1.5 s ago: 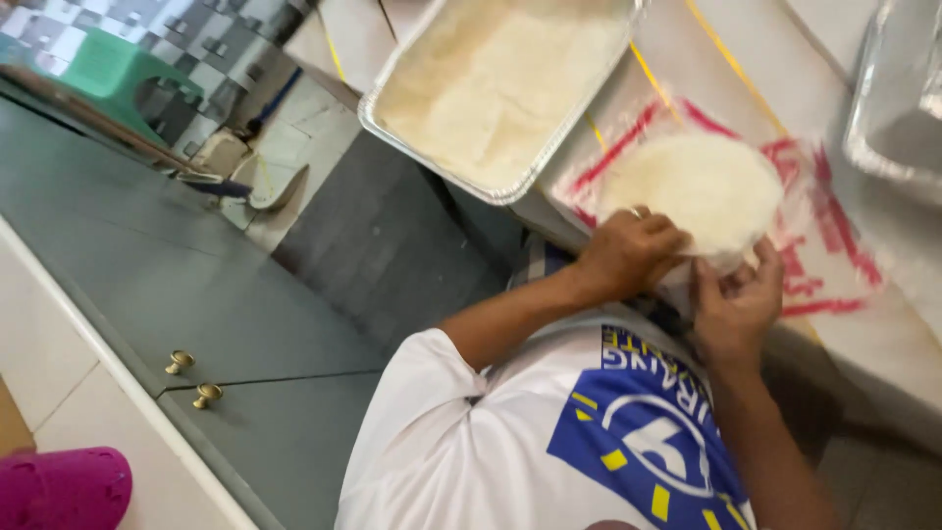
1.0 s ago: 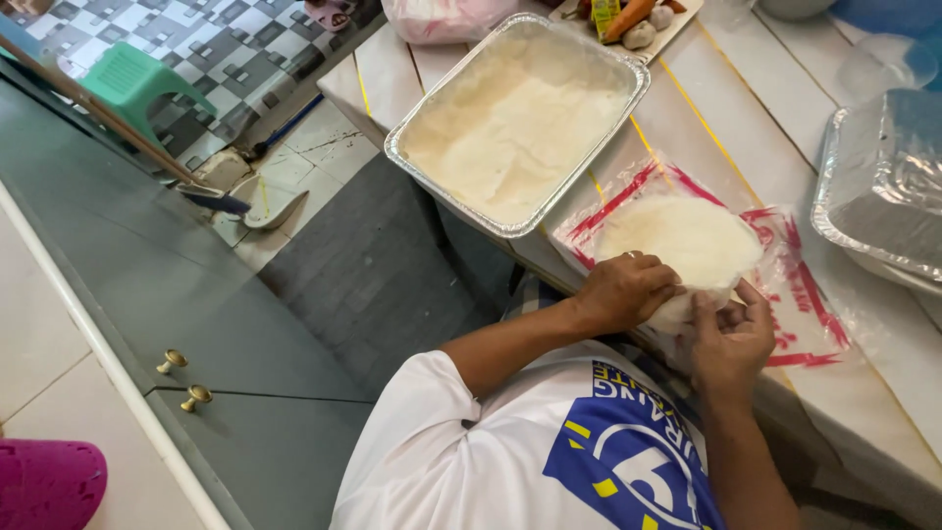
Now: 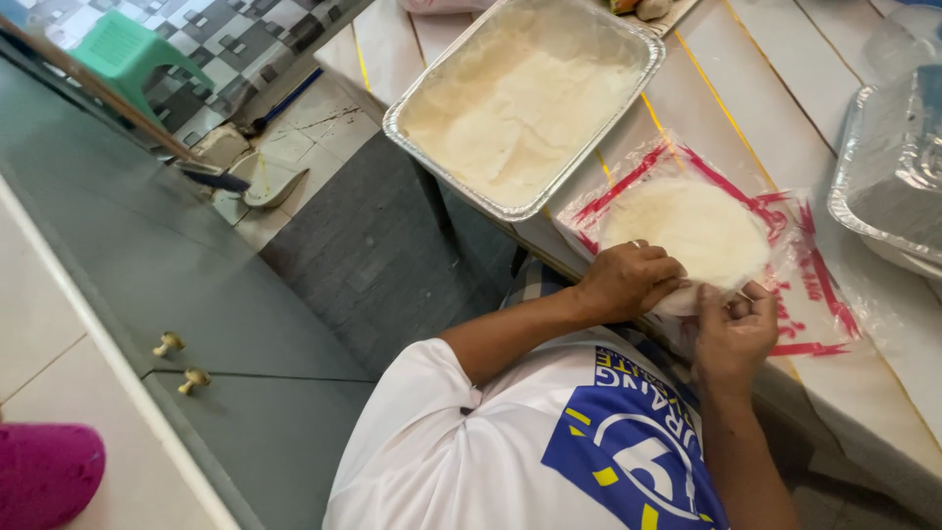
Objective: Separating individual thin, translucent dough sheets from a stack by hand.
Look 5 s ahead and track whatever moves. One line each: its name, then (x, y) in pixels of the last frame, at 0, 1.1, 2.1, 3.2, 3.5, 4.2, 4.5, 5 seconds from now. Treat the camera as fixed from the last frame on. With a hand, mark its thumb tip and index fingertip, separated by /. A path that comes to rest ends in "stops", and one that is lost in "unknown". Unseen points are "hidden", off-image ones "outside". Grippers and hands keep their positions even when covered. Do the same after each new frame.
thin translucent round dough sheet: (686, 238) (718, 245) (705, 241) stops
left hand: (686, 280)/(675, 277) (707, 282)/(702, 277) (639, 276)/(615, 241) (653, 257)/(644, 246) (655, 267)/(643, 243) (646, 268)/(635, 240) stops
right hand: (704, 287)/(732, 282) (691, 284)/(706, 284) (662, 280)/(676, 272) (691, 270)/(696, 271) (666, 264)/(676, 266) (680, 258)/(686, 266) (658, 263)/(673, 264) (682, 254)/(687, 265)

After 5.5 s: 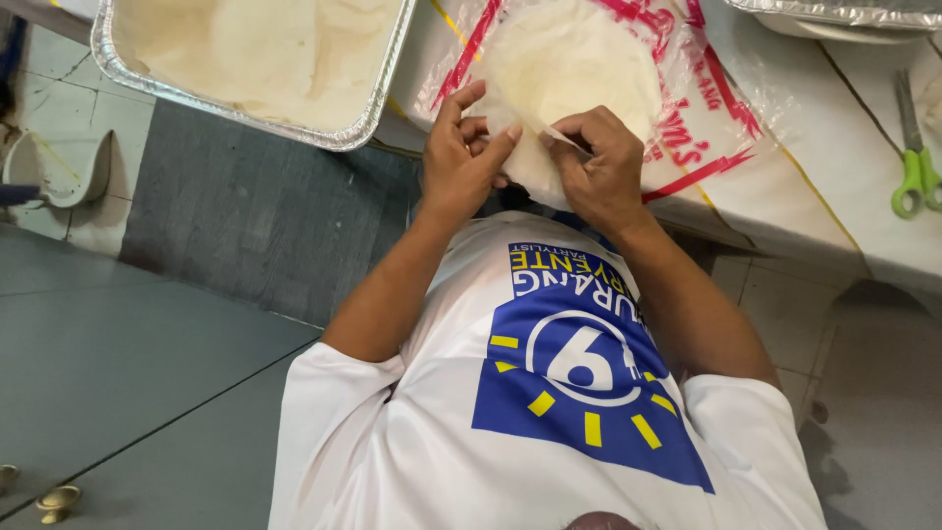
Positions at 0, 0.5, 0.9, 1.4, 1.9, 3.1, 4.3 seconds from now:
left hand: (514, 130)/(486, 87) (511, 123)/(487, 78) (509, 128)/(485, 92) (515, 134)/(497, 97) (513, 129)/(496, 100) (525, 134)/(490, 81) (514, 107)/(491, 60)
right hand: (547, 130)/(552, 140) (532, 120)/(546, 131) (542, 113)/(548, 122) (545, 124)/(550, 121) (545, 122)/(551, 130) (556, 123)/(561, 127) (548, 125)/(552, 103)

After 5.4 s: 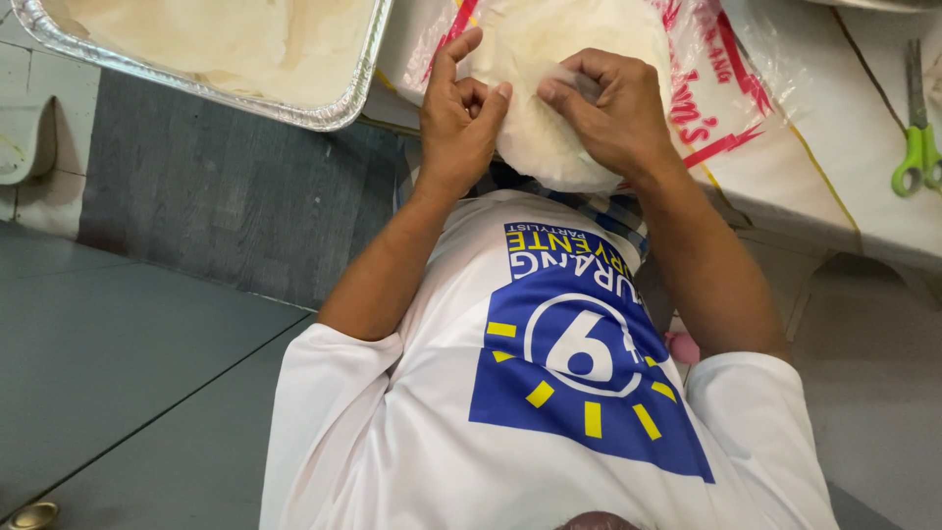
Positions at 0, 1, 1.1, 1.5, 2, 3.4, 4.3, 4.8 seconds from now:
left hand: (505, 88)/(480, 35) (523, 93)/(495, 32) (521, 93)/(496, 37) (525, 92)/(499, 40) (515, 87)/(502, 42) (518, 79)/(503, 46) (521, 94)/(498, 52) (522, 93)/(492, 46)
right hand: (539, 86)/(546, 92) (547, 93)/(540, 85) (552, 91)/(546, 78) (551, 91)/(544, 88) (549, 89)/(549, 86) (556, 80)/(567, 94) (573, 96)/(586, 106) (574, 108)/(583, 103)

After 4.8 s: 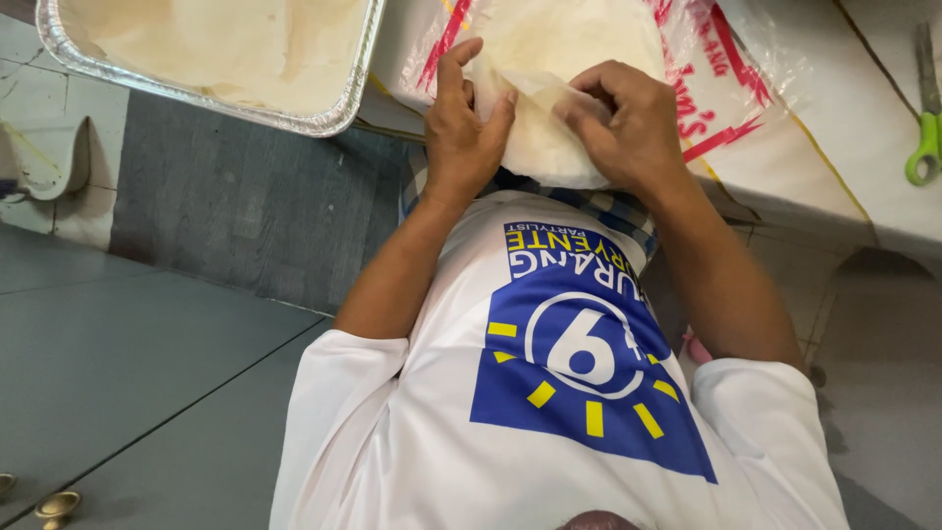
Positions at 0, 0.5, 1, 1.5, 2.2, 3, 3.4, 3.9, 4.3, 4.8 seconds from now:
thin translucent round dough sheet: (559, 65) (568, 66) (598, 50) (604, 42) (610, 38) (606, 32) (607, 32) (597, 42) (569, 52) (562, 41)
left hand: (510, 93)/(478, 48) (560, 108)/(569, 86) (575, 76)/(572, 73) (610, 90)/(601, 77) (596, 69)/(583, 79) (604, 73)/(585, 79) (608, 76)/(595, 77) (602, 86)/(604, 51) (582, 167)/(571, 139) (580, 170)/(567, 144)
right hand: (561, 106)/(570, 100) (586, 113)/(591, 88) (643, 107)/(708, 73) (623, 96)/(705, 39) (618, 99)/(721, 33) (621, 97)/(710, 34) (622, 111)/(710, 41) (582, 98)/(602, 98) (577, 96)/(601, 107) (560, 79)/(567, 86)

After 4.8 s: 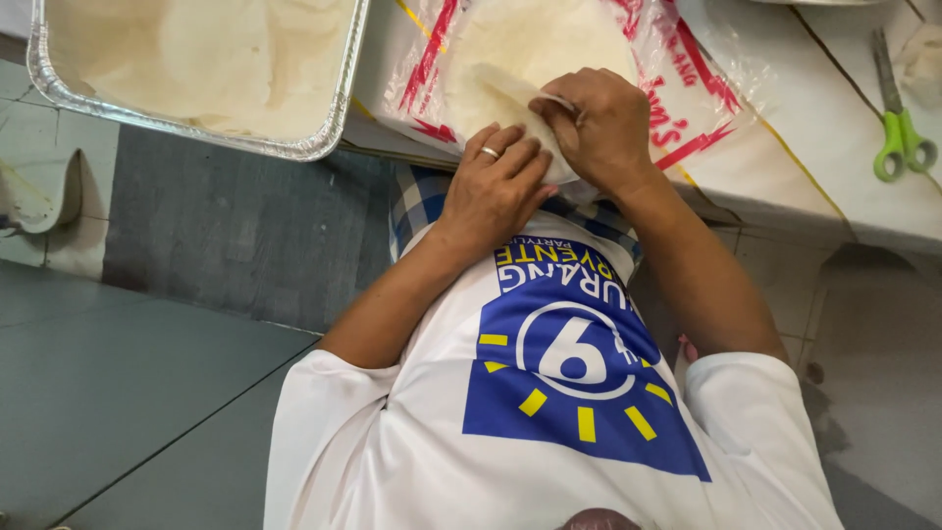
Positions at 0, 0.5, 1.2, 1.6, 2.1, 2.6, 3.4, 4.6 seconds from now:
thin translucent round dough sheet: (536, 62) (530, 54) (520, 51) (530, 50) (524, 52) (513, 43) (506, 35) (504, 37)
left hand: (560, 183)/(546, 159) (560, 184)/(541, 162) (537, 157)/(523, 124) (536, 156)/(522, 128) (531, 153)/(504, 92) (529, 151)/(498, 107) (533, 150)/(497, 96) (484, 45)/(463, 54)
right hand: (535, 97)/(543, 104) (547, 85)/(568, 104) (536, 74)/(567, 86) (548, 66)/(567, 83) (526, 84)/(537, 59) (509, 65)/(526, 66) (498, 57)/(525, 64) (504, 52)/(526, 55)

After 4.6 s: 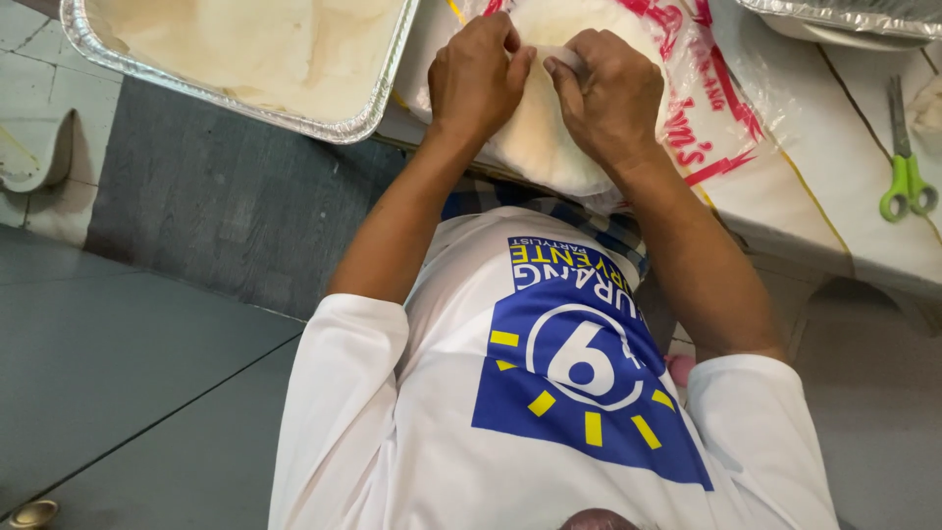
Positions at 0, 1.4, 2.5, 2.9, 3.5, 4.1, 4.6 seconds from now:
thin translucent round dough sheet: (551, 41) (577, 61) (578, 62) (583, 60) (587, 60) (628, 87) (625, 92)
left hand: (528, 47)/(507, 54) (568, 126)/(554, 125) (562, 134)/(582, 108) (564, 131)/(570, 116) (566, 123)/(568, 122) (605, 103)/(597, 78) (605, 119)/(605, 84)
right hand: (550, 56)/(571, 62) (586, 90)/(623, 107) (578, 94)/(598, 101) (587, 78)/(608, 91) (593, 100)/(611, 65) (626, 117)/(681, 68) (603, 162)/(615, 136)

